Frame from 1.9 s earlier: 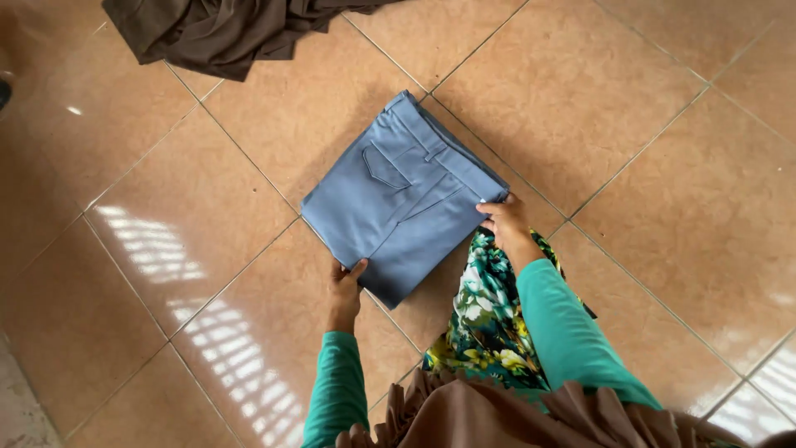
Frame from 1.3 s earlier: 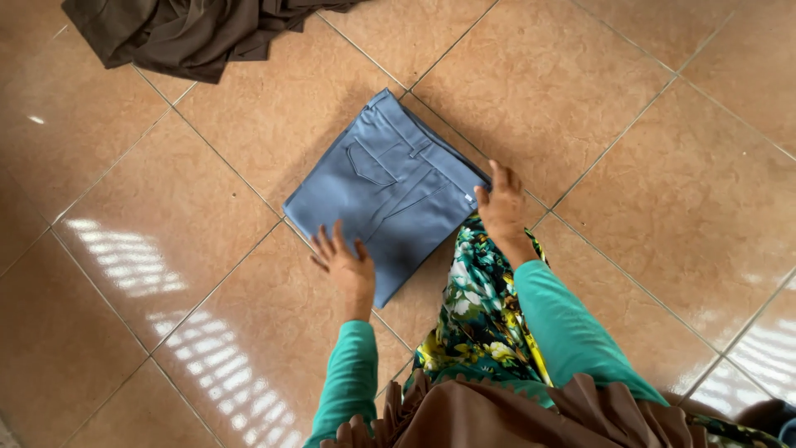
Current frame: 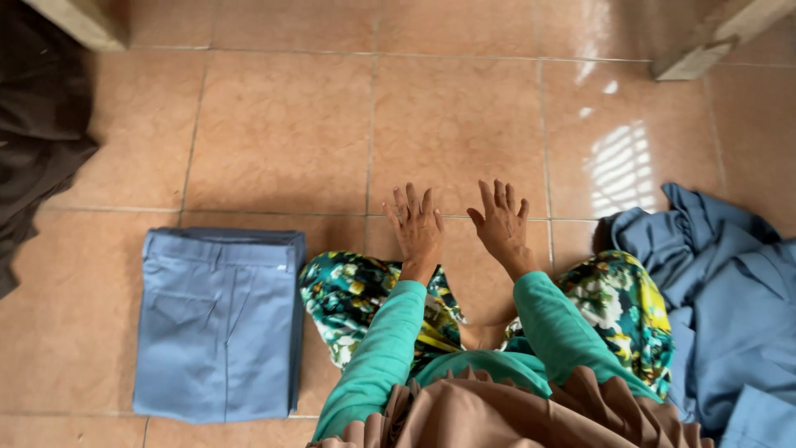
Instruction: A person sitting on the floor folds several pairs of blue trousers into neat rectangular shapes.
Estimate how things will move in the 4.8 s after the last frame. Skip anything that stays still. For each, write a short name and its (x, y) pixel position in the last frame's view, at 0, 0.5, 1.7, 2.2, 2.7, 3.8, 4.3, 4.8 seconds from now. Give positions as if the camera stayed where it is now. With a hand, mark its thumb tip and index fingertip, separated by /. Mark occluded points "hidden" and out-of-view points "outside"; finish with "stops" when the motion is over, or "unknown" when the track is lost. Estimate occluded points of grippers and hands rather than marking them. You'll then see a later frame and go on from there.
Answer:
blue trousers: (761, 421) (761, 421) outside outside outside outside outside outside
left hand: (435, 210)/(428, 191) (564, 224)/(567, 200) (771, 399)/(735, 373) (688, 288)/(694, 274) (663, 284)/(672, 263) (752, 292)/(750, 289) (766, 280)/outside (694, 189)/(704, 183)
right hand: (467, 210)/(481, 181) (587, 235)/(614, 216) (747, 414)/(784, 401) (739, 349)/(751, 334) outside (788, 311)/(779, 299) outside outside

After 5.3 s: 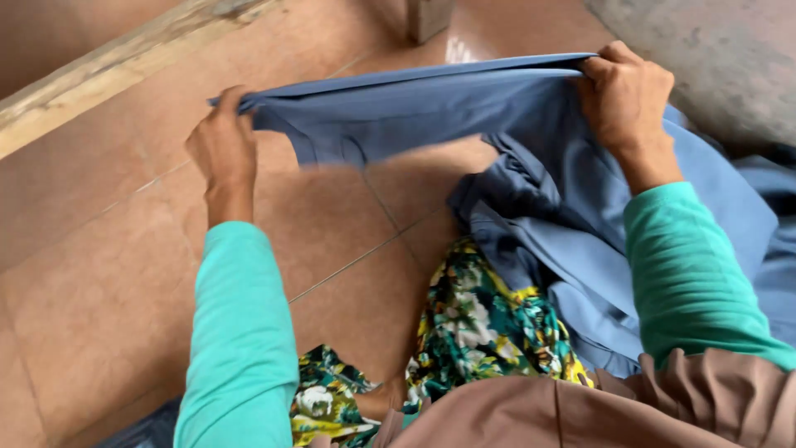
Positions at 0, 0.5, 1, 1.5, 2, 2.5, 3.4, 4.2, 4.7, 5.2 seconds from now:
blue trousers: (535, 124) (369, 222) (306, 258) (289, 276) (216, 310) (191, 312) (259, 293) (257, 300) (310, 285) (271, 296)
left hand: (253, 118)/(254, 100) (214, 341)/(218, 328) (255, 313)/(282, 338) (216, 315)/(238, 321) (115, 364)/(143, 347) (64, 376)/(90, 357) (285, 334)/(279, 319) (298, 327)/(280, 312) (401, 285)/(396, 270) (265, 309)/(290, 318)
right hand: (572, 80)/(587, 84) (408, 255)/(411, 258) (323, 297)/(329, 296) (372, 279)/(369, 273) (368, 284)/(330, 275) (383, 226)/(365, 224) (420, 255)/(433, 229) (415, 261)/(426, 245) (432, 234)/(433, 209) (313, 313)/(311, 269)

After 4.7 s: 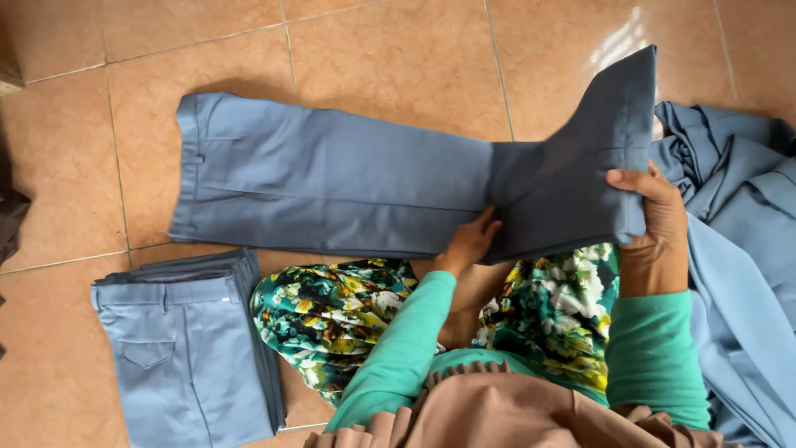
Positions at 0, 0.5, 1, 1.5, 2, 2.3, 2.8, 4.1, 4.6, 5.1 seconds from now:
blue trousers: (417, 187) (365, 184) (361, 186) (439, 172) (442, 175) (435, 177) (437, 185) (417, 167) (418, 178) (421, 218)
left hand: (496, 222)/(489, 207) (362, 193)/(369, 212) (356, 225)/(341, 209) (452, 233)/(453, 205) (364, 187)/(368, 207) (376, 223)/(368, 220) (404, 238)/(388, 236) (347, 225)/(335, 222) (390, 236)/(368, 249) (408, 251)/(398, 247)
right hand: (607, 177)/(612, 152) (429, 213)/(434, 169) (493, 223)/(512, 202) (553, 171)/(567, 140) (416, 213)/(419, 178) (463, 248)/(477, 206) (477, 263)/(476, 212) (472, 245)/(476, 238) (470, 255)/(475, 253) (487, 208)/(470, 225)

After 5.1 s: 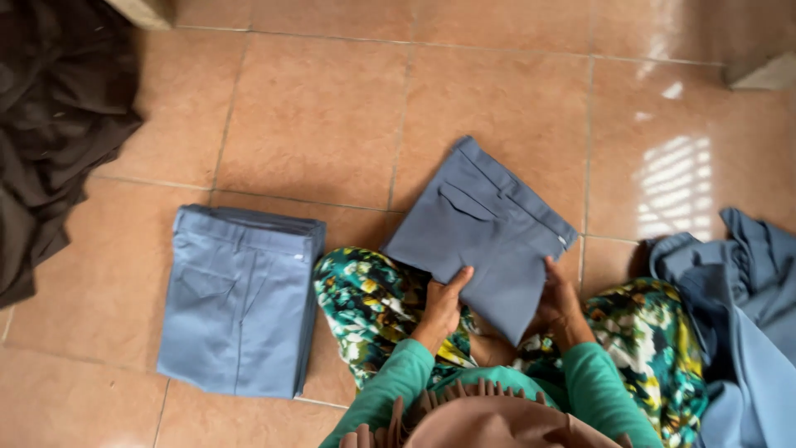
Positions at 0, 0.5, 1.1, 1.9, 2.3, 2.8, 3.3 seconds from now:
blue trousers: (488, 239) (384, 213) (247, 295) (240, 303) stops
left hand: (474, 263)/(458, 258) (322, 251)/(313, 232) (244, 370)/(231, 374) (281, 276)/(250, 269) (363, 215)/(336, 198) (450, 206)/(430, 185) (605, 251)/(601, 219)
right hand: (548, 249)/(522, 261) (448, 142)/(445, 128) (300, 256)/(316, 231) (311, 249)/(296, 220) (388, 214)/(388, 180) (483, 215)/(500, 184) (615, 251)/(654, 234)

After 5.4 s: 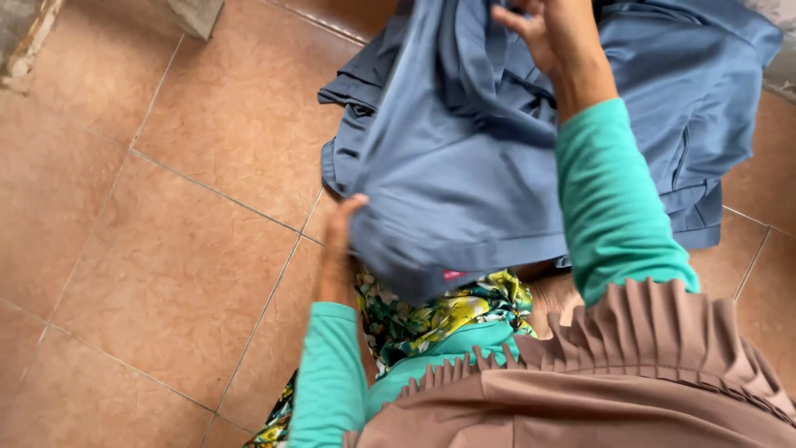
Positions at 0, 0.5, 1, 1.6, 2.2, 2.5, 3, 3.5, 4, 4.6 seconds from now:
blue trousers: (460, 162) (409, 154) (364, 161) (347, 151) (338, 174) (303, 199) (249, 266) (217, 316) (224, 337) (195, 376)
left hand: (374, 194)/(380, 207) (300, 247)/(324, 232) (303, 272)/(287, 267) (351, 288)/(340, 275) (304, 286)/(294, 302) (230, 321)/(191, 341) (182, 443)/outside (226, 369)/(268, 336) (189, 438)/(213, 421) (274, 366)/(261, 356)
right hand: (512, 5)/outside (526, 220)/(469, 190) (375, 155)/(349, 145) (338, 214)/(329, 208) (331, 270)/(314, 268) (313, 279)/(283, 280) (301, 310)/(290, 311) (258, 359)/(262, 351) (327, 302)/(313, 300) (258, 284)/(243, 265)

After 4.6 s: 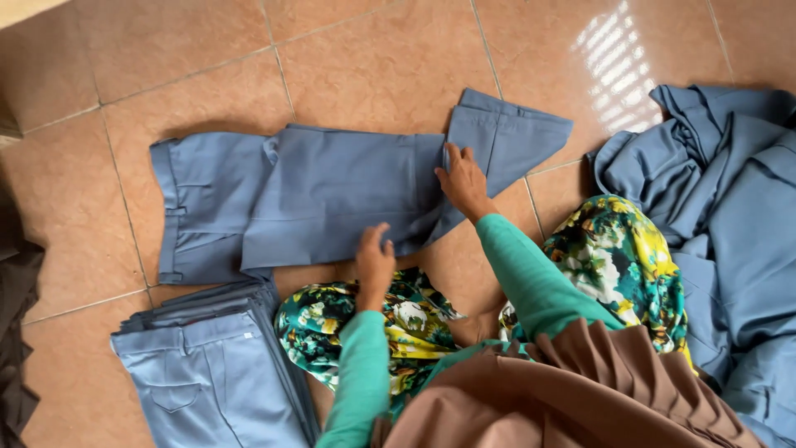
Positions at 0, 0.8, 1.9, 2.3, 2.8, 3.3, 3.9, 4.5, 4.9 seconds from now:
blue trousers: (354, 193) (353, 167) (380, 177) (390, 165) (377, 176) (369, 178) (414, 181) (351, 189) (351, 190)
left hand: (385, 240)/(384, 224) (365, 217)/(365, 207) (351, 197)/(354, 191) (317, 197)/(321, 191) (346, 229)/(349, 223) (400, 211)/(399, 194) (511, 236)/(519, 203) (374, 203)/(360, 204) (362, 231)/(344, 209)
right hand: (439, 171)/(445, 147) (521, 129)/(545, 96) (605, 113)/(611, 116) (599, 129)/(605, 125) (595, 172)/(603, 162) (565, 164)/(588, 158) (635, 108)/(633, 90) (501, 177)/(505, 162) (502, 186)/(512, 167)

